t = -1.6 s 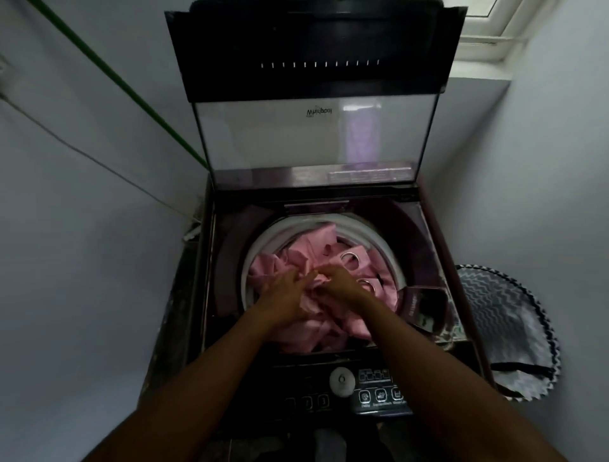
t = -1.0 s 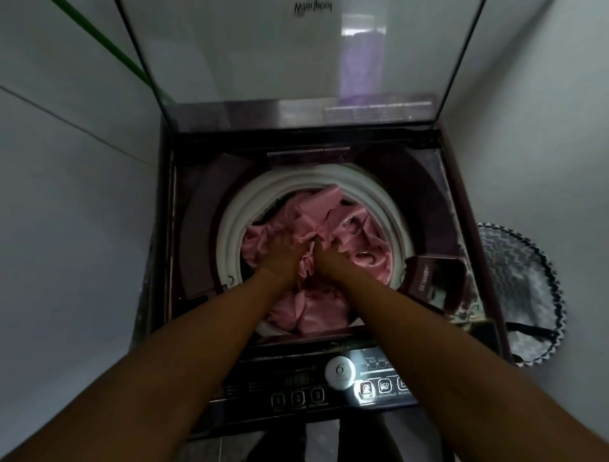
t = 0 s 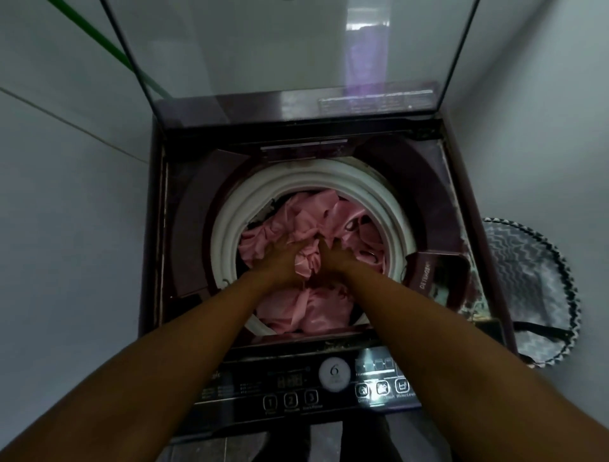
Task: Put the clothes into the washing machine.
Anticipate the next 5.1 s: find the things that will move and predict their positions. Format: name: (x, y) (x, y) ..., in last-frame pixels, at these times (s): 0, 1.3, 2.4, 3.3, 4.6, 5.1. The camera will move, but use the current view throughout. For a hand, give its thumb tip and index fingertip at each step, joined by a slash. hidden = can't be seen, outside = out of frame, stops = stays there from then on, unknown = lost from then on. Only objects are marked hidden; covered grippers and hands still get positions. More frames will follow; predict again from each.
pink curtain with eyelets: (311, 257) (512, 377) stops
pink and white striped garment: hidden (508, 269) (449, 266) (548, 274) (389, 195) (377, 243)
left hand: (309, 286)/(307, 238) (524, 251)/(527, 246) (432, 283)/(428, 264) (539, 290)/(521, 262) (396, 175)/(370, 145) (369, 245)/(353, 204)
right hand: (306, 282)/(321, 232) (532, 270)/(528, 268) (457, 269)/(455, 269) (570, 263)/(551, 258) (383, 185)/(358, 186) (375, 231)/(361, 222)

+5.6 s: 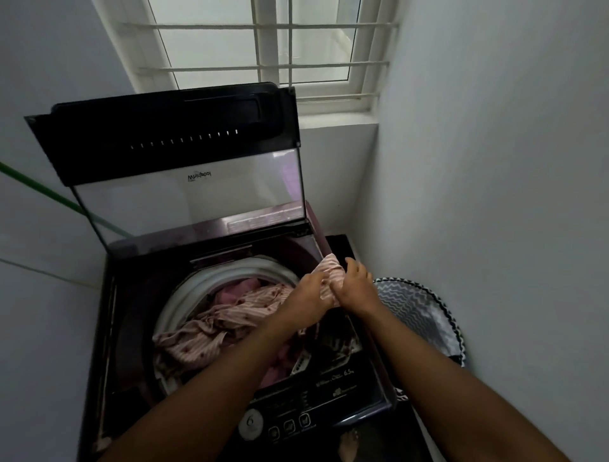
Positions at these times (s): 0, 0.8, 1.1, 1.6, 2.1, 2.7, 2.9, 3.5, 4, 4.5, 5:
pink curtain with eyelets: (276, 364) (276, 364) (276, 364) (276, 364) (248, 369) (257, 385) (257, 383) (260, 375) stops
pink and white striped garment: (262, 305) (259, 309) (280, 292) (238, 318) (241, 309) (245, 316) (245, 314) (219, 319) stops
left hand: (327, 300)/(326, 281) (334, 287)/(332, 259) (283, 283)/(278, 270) (219, 311)/(214, 289) (235, 327)/(219, 315) (241, 348)/(224, 329) (244, 344)/(226, 321) (274, 290)/(278, 281) (369, 275)/(376, 264) (396, 304)/(400, 307) (380, 341)/(379, 335)
right hand: (330, 282)/(349, 264) (324, 283)/(321, 277) (274, 284)/(271, 278) (212, 310)/(207, 311) (233, 337)/(232, 304) (246, 359)/(239, 322) (242, 346)/(237, 317) (277, 287)/(285, 282) (372, 272)/(377, 280) (410, 327)/(411, 332) (380, 345)/(387, 349)

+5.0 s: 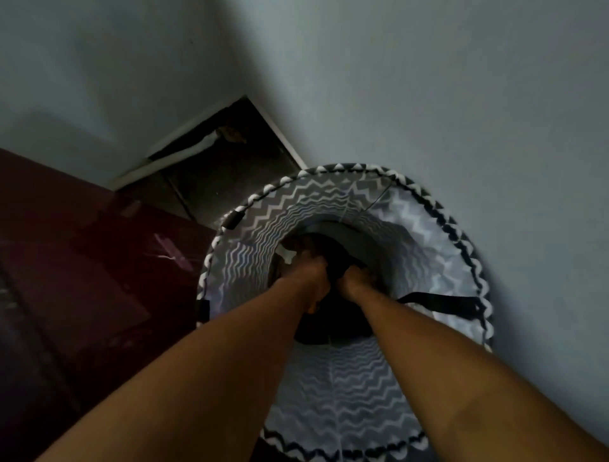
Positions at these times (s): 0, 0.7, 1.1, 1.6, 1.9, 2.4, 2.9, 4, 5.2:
dark navy garment: (333, 300) (341, 308) (357, 315) (333, 379) hidden hidden outside outside outside
left hand: (324, 280)/(323, 265) (325, 294)/(320, 272) (322, 337)/(312, 267) outside/(218, 310) unknown
right hand: (332, 272)/(347, 267) (335, 270)/(342, 275) (349, 288)/(365, 290) unknown

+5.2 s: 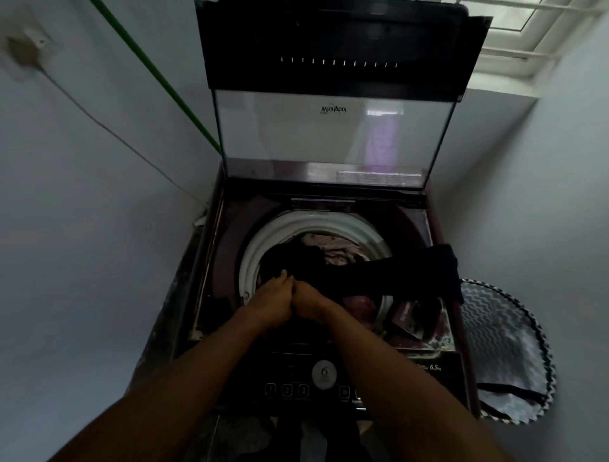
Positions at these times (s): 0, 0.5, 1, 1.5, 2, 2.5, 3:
dark navy garment: (319, 273) (316, 273) (336, 279) (319, 295) (305, 279) (300, 290) (301, 295)
left hand: (284, 304)/(291, 273) (368, 286)/(380, 270) (409, 285)/(411, 241) (327, 268)/(329, 250) (297, 283)/(299, 264) (302, 300)/(302, 266) (304, 303)/(298, 272)
right hand: (288, 299)/(285, 289) (402, 265)/(426, 244) (443, 251)/(440, 250) (340, 258)/(339, 246) (301, 307)/(313, 261) (306, 300)/(309, 269) (300, 302)/(305, 271)

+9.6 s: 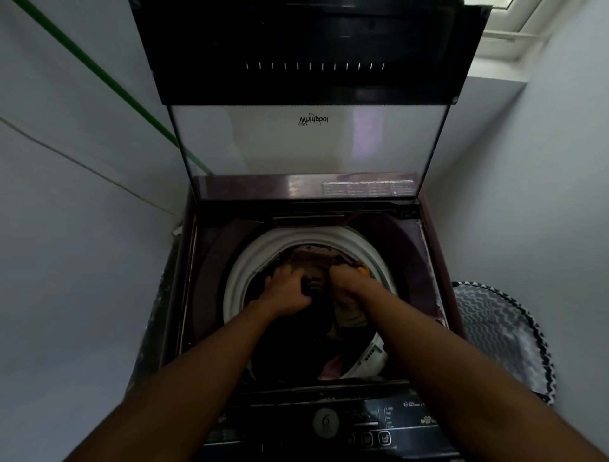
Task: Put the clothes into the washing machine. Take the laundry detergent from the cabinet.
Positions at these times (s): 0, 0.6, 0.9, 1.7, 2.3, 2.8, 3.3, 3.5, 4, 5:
left hand: (309, 299)/(307, 277) (289, 235)/(280, 219) (245, 150)/(222, 107) unknown
right hand: (329, 288)/(331, 277) (317, 227)/(325, 226) (277, 159)/(292, 114) unknown

